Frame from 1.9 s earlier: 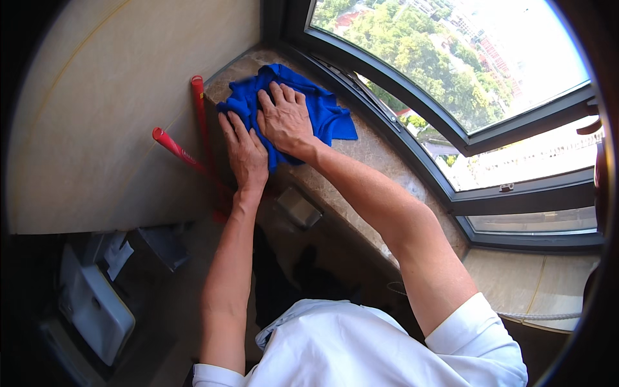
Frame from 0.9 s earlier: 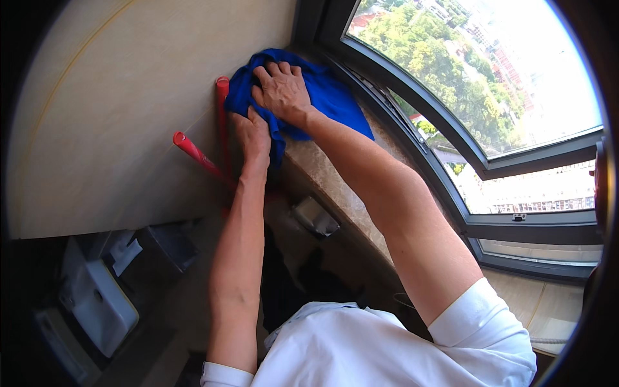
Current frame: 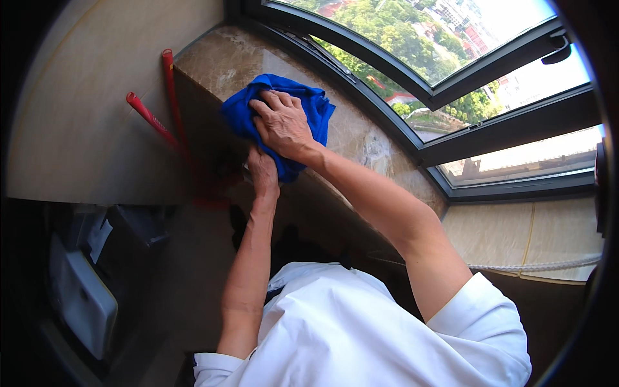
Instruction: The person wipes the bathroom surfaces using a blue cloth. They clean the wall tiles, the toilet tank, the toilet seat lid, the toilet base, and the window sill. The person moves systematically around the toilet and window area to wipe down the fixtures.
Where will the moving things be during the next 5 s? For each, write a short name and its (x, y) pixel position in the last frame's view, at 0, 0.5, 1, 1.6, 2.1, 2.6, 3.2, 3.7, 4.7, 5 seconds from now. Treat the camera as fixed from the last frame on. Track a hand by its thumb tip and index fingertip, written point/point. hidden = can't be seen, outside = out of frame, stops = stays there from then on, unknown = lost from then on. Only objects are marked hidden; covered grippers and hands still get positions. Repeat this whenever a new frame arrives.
blue cloth: (279, 118) (296, 126) (244, 85) (253, 97) (331, 168) (400, 235) (396, 235) (350, 181) (238, 77) (227, 72)
left hand: (262, 137)/(261, 126) (272, 146)/(269, 136) (214, 102)/(219, 97) (251, 131)/(249, 123) (322, 190)/(321, 184) (384, 238)/(388, 237) (371, 235)/(376, 234) (320, 181)/(318, 176) (219, 102)/(221, 100) (216, 96)/(220, 96)
right hand: (256, 120)/(252, 101) (260, 138)/(259, 108) (203, 94)/(203, 69) (225, 110)/(215, 86) (316, 182)/(306, 162) (388, 246)/(396, 232) (379, 241)/(390, 229) (318, 187)/(323, 163) (201, 89)/(199, 63) (191, 84)/(190, 60)

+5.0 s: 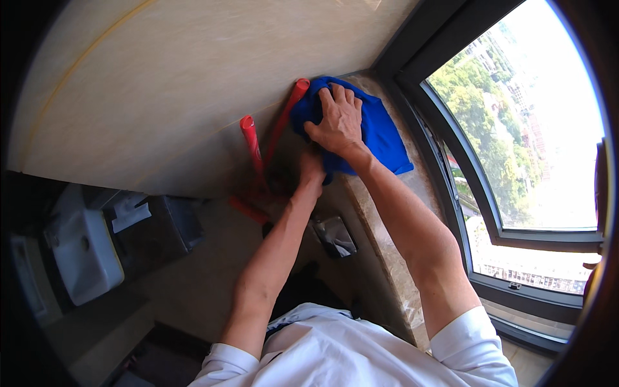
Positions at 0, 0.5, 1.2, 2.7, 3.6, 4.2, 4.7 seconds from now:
blue cloth: (350, 126) (357, 157) (374, 214) (373, 179) (367, 121) (339, 108) outside
left hand: (326, 141)/(325, 137) (344, 178)/(342, 169) (357, 223)/(359, 207) (336, 172)/(336, 172) (339, 126)/(339, 116) (318, 99)/(310, 91) outside
right hand: (310, 122)/(320, 92) (333, 156)/(333, 129) (361, 223)/(362, 206) (335, 169)/(353, 141) (353, 94)/(374, 78) (340, 67)/(340, 69) outside

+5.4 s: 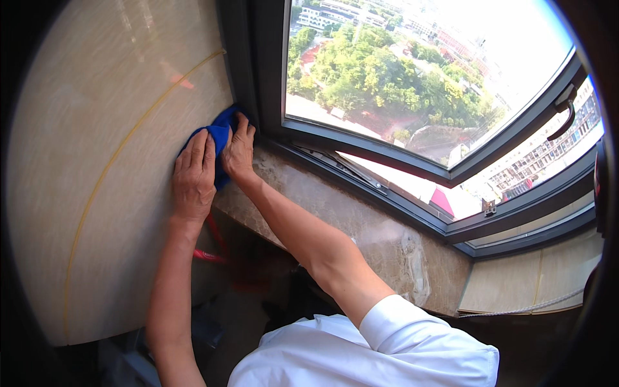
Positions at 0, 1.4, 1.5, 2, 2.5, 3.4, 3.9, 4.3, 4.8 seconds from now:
blue cloth: (213, 143) (56, 212) (53, 196) (68, 236) (44, 244) (45, 258) (52, 270) (98, 260) (36, 279)

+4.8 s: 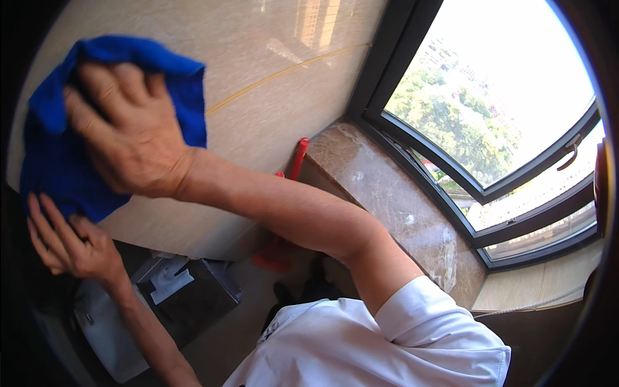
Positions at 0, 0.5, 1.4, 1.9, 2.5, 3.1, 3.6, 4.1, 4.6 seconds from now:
blue cloth: (106, 126) (120, 162) (212, 148) (218, 184) (120, 156) (182, 172) (243, 198) (202, 171) (120, 178)
left hand: (71, 215)/(54, 190) (101, 218)/(69, 218) (195, 173)/(190, 150) (206, 202)/(209, 182) (110, 191)/(90, 161) (176, 202)/(174, 176) (244, 215)/(254, 196) (196, 197)/(198, 174) (121, 214)/(95, 197)
right hand: (98, 146)/(82, 99) (111, 186)/(90, 167) (233, 149)/(242, 127) (233, 188)/(247, 165) (131, 160)/(141, 113) (203, 165)/(224, 140) (253, 196)/(261, 192) (221, 169)/(243, 154) (108, 187)/(112, 150)

